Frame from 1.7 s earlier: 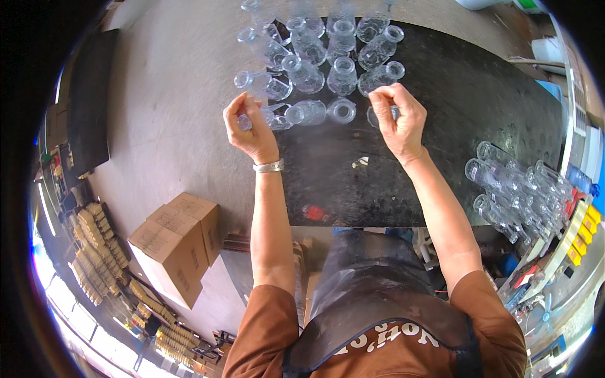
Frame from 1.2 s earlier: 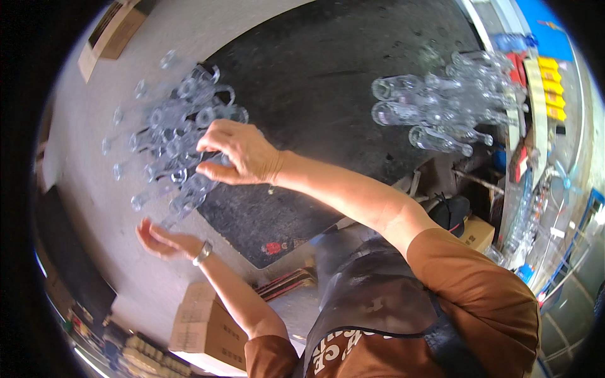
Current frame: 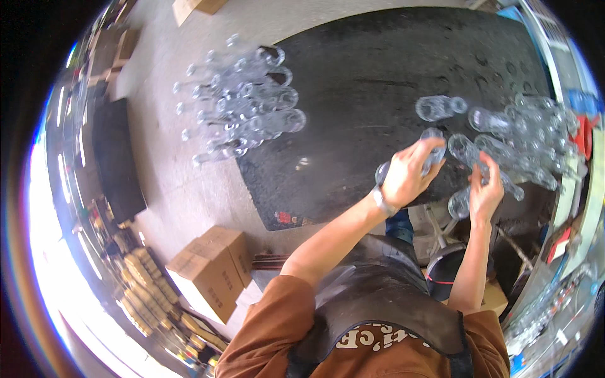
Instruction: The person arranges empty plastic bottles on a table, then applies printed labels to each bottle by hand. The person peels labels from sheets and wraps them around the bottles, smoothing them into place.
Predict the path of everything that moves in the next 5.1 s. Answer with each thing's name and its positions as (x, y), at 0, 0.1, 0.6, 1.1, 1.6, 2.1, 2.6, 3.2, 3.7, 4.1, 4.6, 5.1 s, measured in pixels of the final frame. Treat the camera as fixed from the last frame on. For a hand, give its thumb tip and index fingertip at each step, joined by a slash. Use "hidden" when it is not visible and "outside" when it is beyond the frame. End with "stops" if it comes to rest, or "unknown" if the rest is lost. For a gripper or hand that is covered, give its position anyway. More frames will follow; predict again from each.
clear empty bottle: (389, 173) (371, 187) (251, 185) (246, 185) (229, 184) (225, 175) (230, 174) stops
clear empty bottle: (431, 149) (390, 162) (252, 162) (246, 162) stops
clear empty bottle: (468, 153) (450, 159) (279, 152) (264, 153) stops
clear empty bottle: (463, 201) (455, 210) (411, 190) (357, 169) (300, 150) (291, 151) stops
clear empty bottle: (441, 108) (441, 108) (441, 108) (441, 108) (441, 108) (441, 108) (441, 108) (433, 107) (454, 137) (341, 213) (258, 211) (253, 207)
clear empty bottle: hidden hidden hidden hidden hidden hidden (489, 121) (489, 121) (496, 123) (360, 177) (262, 189) (257, 187)
clear empty bottle: hidden hidden hidden hidden hidden hidden hidden (505, 154) (503, 154) (414, 184) (276, 185) (262, 184)
clear empty bottle: hidden hidden hidden hidden hidden hidden (482, 169) (505, 178) (504, 195) (440, 217) hidden hidden
left hand: (439, 163)/(441, 144) (395, 177)/(391, 156) (249, 170)/(237, 160) (242, 171)/(229, 157) (214, 181)/(205, 172) (208, 176)/(202, 171) (186, 196)/(176, 188) (455, 109)/(456, 95) (508, 132)/(511, 115) (358, 199)/(349, 183) (255, 197)/(244, 189) (252, 194)/(239, 185)
right hand: (478, 166)/(483, 155) (461, 171)/(464, 160) (281, 167)/(270, 158) (260, 166)/(246, 156) (256, 154)/(253, 150) (252, 160)/(253, 155) (263, 168)/(266, 159) (511, 177)/(515, 174) (509, 158)/(517, 148) (428, 197)/(429, 184) (284, 198)/(274, 190) (266, 192)/(254, 184)

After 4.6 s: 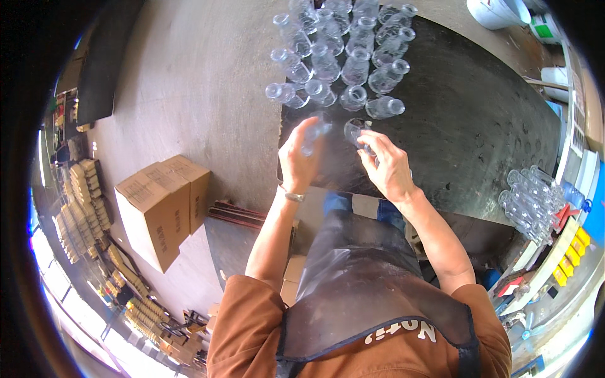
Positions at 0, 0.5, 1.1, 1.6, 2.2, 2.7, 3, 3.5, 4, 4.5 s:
clear empty bottle: (306, 151) (307, 146) (280, 128) (285, 123) stops
clear empty bottle: (358, 134) (342, 125) stops
clear empty bottle: hidden hidden (386, 142) (379, 130) (376, 131) stops
clear empty bottle: hidden hidden hidden hidden hidden (545, 227) (531, 217) (512, 191) (380, 222) (302, 182)
clear empty bottle: hidden hidden hidden hidden hidden hidden hidden (531, 190) (389, 192) (315, 155)
clear empty bottle: hidden hidden hidden hidden hidden hidden hidden (525, 201) (432, 191) (345, 156)
clear empty bottle: hidden hidden hidden hidden hidden hidden (517, 217) (508, 226) (448, 217) (386, 183)
left hand: (320, 135)/(314, 119) (320, 130)/(312, 111) (273, 118)/(270, 114) (281, 112)/(272, 107) (274, 139)/(244, 118) (522, 242)/(539, 229) (528, 224)/(533, 218) (534, 198)/(540, 191) (388, 206)/(388, 189) (316, 164)/(307, 151)
right hand: (363, 152)/(363, 138) (343, 135)/(340, 120) (363, 130)/(367, 126) (363, 124)/(368, 120) (363, 141)/(374, 126) (537, 243)/(543, 246) (532, 222)/(537, 222) (533, 208)/(538, 204) (451, 209)/(456, 202) (348, 176)/(344, 166)

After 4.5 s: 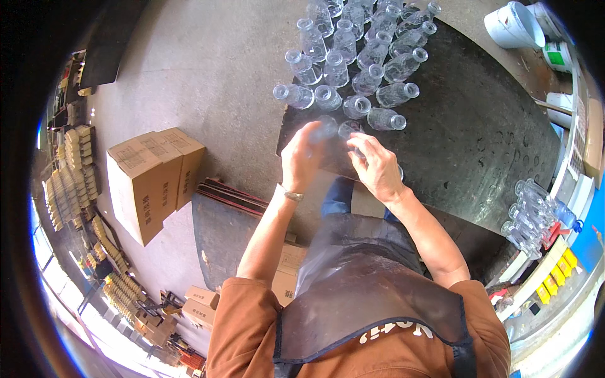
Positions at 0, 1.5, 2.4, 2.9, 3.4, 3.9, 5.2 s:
clear empty bottle: (306, 153) (285, 124) hidden hidden hidden (284, 125) (284, 125)
clear empty bottle: (389, 169) (372, 144) hidden hidden (377, 146) stops
clear empty bottle: hidden hidden (543, 238) (528, 224) (494, 233) (333, 211) (272, 178)
clear empty bottle: hidden hidden (530, 193) (530, 193) (507, 209) (343, 183) (309, 158)
clear empty bottle: hidden hidden (528, 234) (528, 234) (507, 232) (407, 195) (336, 164)
clear empty bottle: hidden hidden (527, 246) (522, 259) (497, 259) (425, 225) (368, 179)
left hand: (322, 138)/(316, 123) (267, 112)/(266, 106) (536, 243)/(549, 233) (544, 212)/(553, 198) (515, 223)/(525, 217) (346, 197)/(343, 185) (268, 166)/(262, 151)
right hand: (354, 153)/(353, 142) (358, 147)/(365, 137) (528, 250)/(534, 253) (534, 246)/(541, 249) (513, 244)/(519, 238) (418, 216)/(422, 205) (350, 175)/(351, 170)

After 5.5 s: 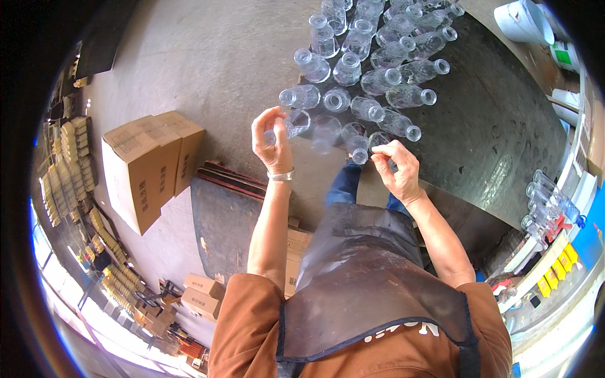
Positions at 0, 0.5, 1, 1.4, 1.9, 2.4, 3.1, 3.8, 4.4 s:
clear empty bottle: hidden hidden hidden (550, 186) (550, 186) (544, 220) (482, 18) (466, 5) (503, 8)
clear empty bottle: hidden hidden hidden (562, 222) (557, 216) (548, 222) (497, 59) (477, 35) (531, 38)
clear empty bottle: hidden hidden hidden (544, 224) (544, 224) (542, 223) (539, 170) (535, 134) (537, 85)
clear empty bottle: hidden hidden hidden (540, 237) (540, 246) (540, 248) (553, 200) (555, 162) (555, 115)
left hand: (278, 119)/(275, 110) (289, 120)/(281, 112) (317, 103)/(290, 65) (536, 214)/(544, 201) (550, 209)/(554, 203) (545, 227)/(550, 222) (495, 8)/outside outside (522, 18)/(522, 14)
right hand: (373, 157)/(376, 149) (380, 172)/(396, 146) (475, 210)/(485, 204) (540, 251)/(541, 254) (545, 243)/(546, 243) (545, 233)/(549, 230) (547, 186)/(552, 180) (546, 148)/(550, 140) (546, 90)/(549, 84)

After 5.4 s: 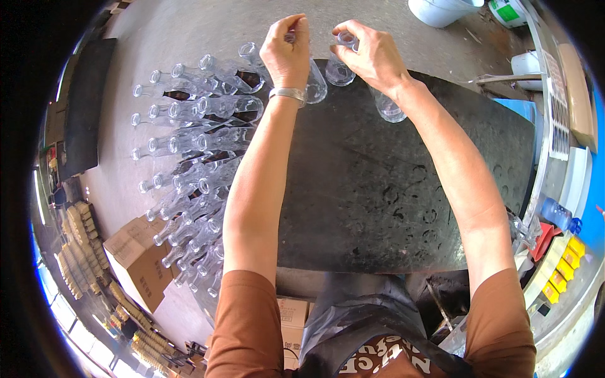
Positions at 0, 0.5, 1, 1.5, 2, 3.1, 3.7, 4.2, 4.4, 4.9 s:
clear empty bottle: (308, 72) (310, 59) (314, 62) (377, 83) (460, 128) hidden hidden hidden hidden hidden
clear empty bottle: (387, 100) (389, 103) (381, 65) (334, 60) (287, 60) (287, 60) (287, 60) hidden hidden hidden
clear empty bottle: (501, 215) (501, 215) (501, 215) (501, 215) (501, 215) (425, 74) (421, 72) (429, 81) stops
clear empty bottle: (522, 232) (522, 232) (522, 232) (522, 232) (522, 232) (469, 106) (447, 81) stops
left hand: (307, 20)/(302, 17) (318, 19)/(311, 16) (320, 23)/(311, 21) (303, 23)/(285, 18) (509, 223)/(524, 198) (445, 67)/(439, 52) (435, 56)/(426, 41) (417, 61)/(402, 33) (429, 79)/(415, 43) (416, 271)/(421, 256)
right hand: (332, 47)/(336, 33) (327, 47)/(336, 26) (379, 11)/(378, 12) (393, 56)/(414, 37) (534, 248)/(545, 248) (478, 101)/(487, 94) (450, 64)/(459, 52) (463, 112)/(486, 95) (462, 224)/(467, 215) (456, 302)/(458, 299)

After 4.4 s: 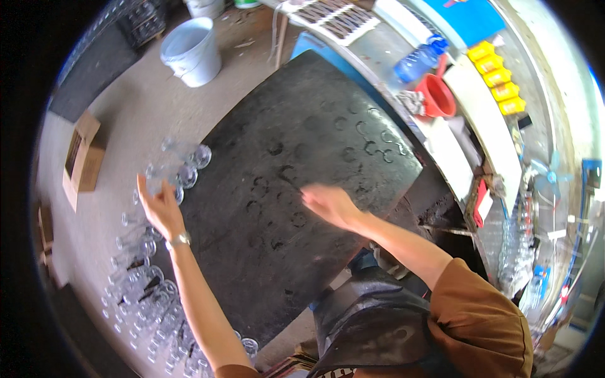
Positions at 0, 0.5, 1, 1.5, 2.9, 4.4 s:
white paper sheet: hidden (485, 205) (485, 205) (485, 205) (475, 193) (484, 199)
large white cover sheet: (450, 159) (450, 159) (450, 159) (450, 159) (423, 155) (478, 163)
left hand: (165, 183)/(143, 179) (345, 260)/(335, 247) (420, 172)/(407, 161) (388, 145)/(368, 140) (421, 157)/(414, 149) (489, 181)/(489, 179)
right hand: (305, 205)/(303, 194) (425, 231)/(425, 226) (472, 235)/(471, 231) (463, 227)/(460, 224) (491, 201)/(484, 200) (498, 200)/(491, 198)

